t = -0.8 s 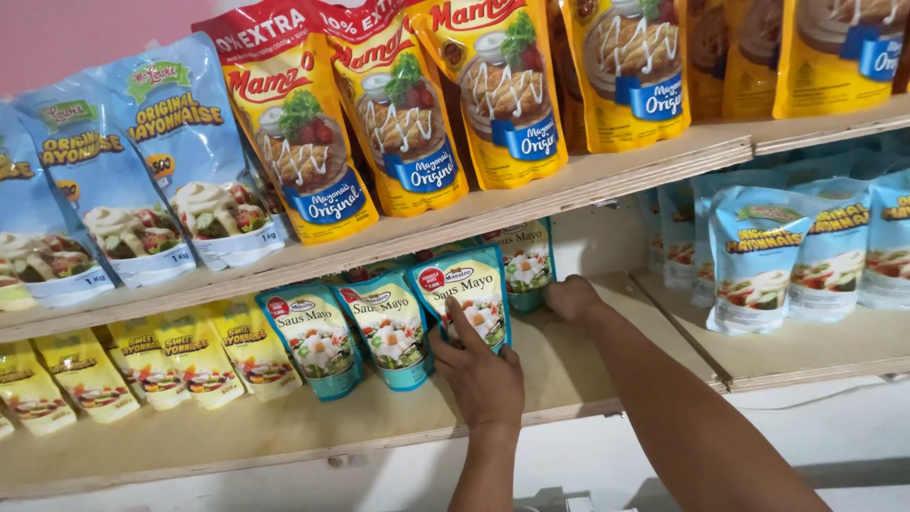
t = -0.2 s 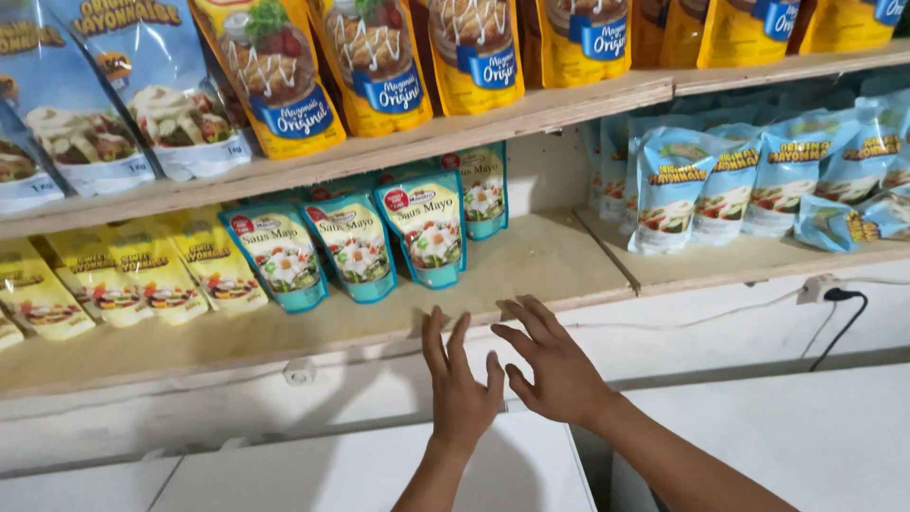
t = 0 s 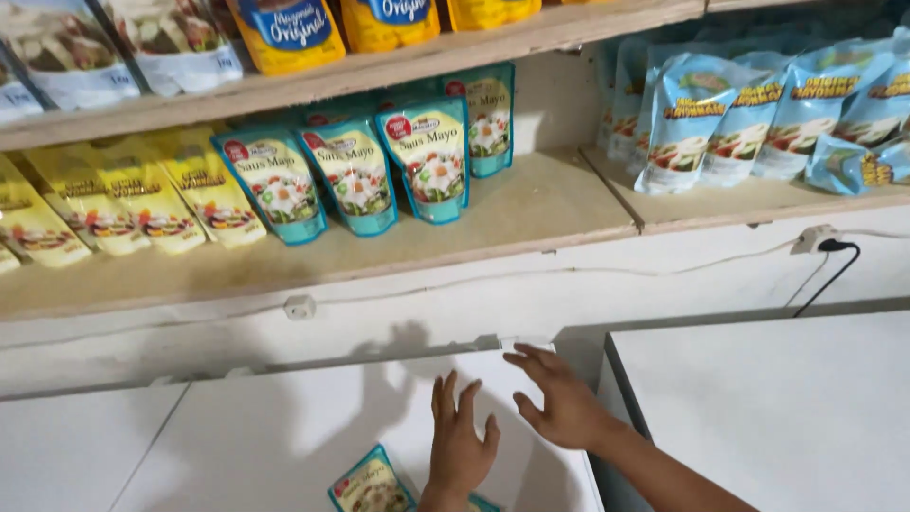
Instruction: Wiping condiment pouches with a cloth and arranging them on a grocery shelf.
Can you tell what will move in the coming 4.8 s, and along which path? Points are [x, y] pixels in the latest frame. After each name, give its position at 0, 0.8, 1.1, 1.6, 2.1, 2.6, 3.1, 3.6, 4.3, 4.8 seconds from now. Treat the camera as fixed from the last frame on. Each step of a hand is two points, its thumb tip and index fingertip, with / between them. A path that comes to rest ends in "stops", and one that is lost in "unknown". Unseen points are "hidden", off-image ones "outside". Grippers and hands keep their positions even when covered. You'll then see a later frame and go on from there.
teal and yellow mayo pouch: [483, 505] outside outside outside outside [487, 498] [458, 500] [446, 477] [450, 485] [449, 510]
left hand: [492, 425]/[474, 387] outside/[459, 482] outside/[449, 500] outside outside [470, 500]/[467, 474] [456, 507]/[467, 496] [462, 499]/[466, 470] [431, 477]/[447, 462] [393, 487]/[437, 463]
right hand: [520, 403]/[509, 359] outside outside/[494, 496] outside/[494, 487] outside [510, 510]/[501, 495] outside/[543, 505] outside [503, 510]/outside outside

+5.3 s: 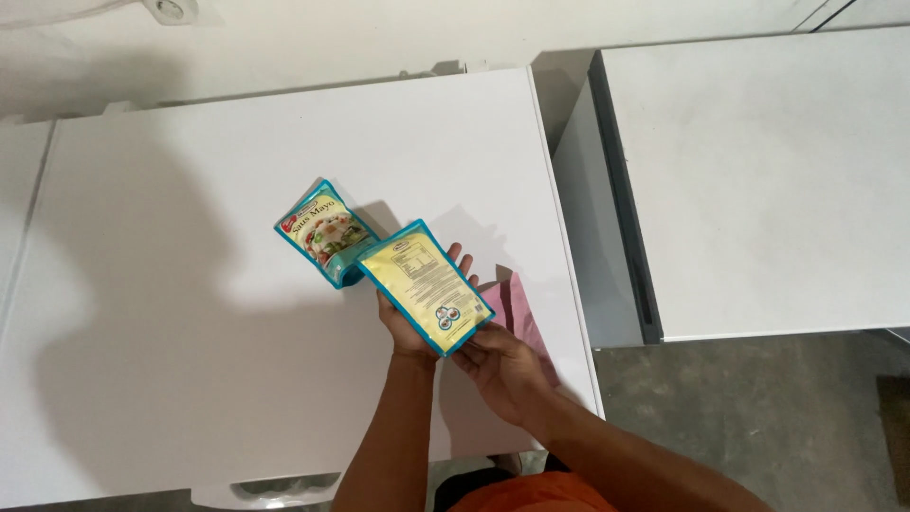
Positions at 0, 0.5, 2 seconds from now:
teal and yellow mayo pouch: [425, 287] [431, 277] [456, 327]
left hand: [375, 279]/[428, 241] [384, 271]/[426, 238] [417, 302]/[450, 293]
right hand: [477, 334]/[463, 319] [468, 339]/[456, 325] [442, 352]/[428, 313]

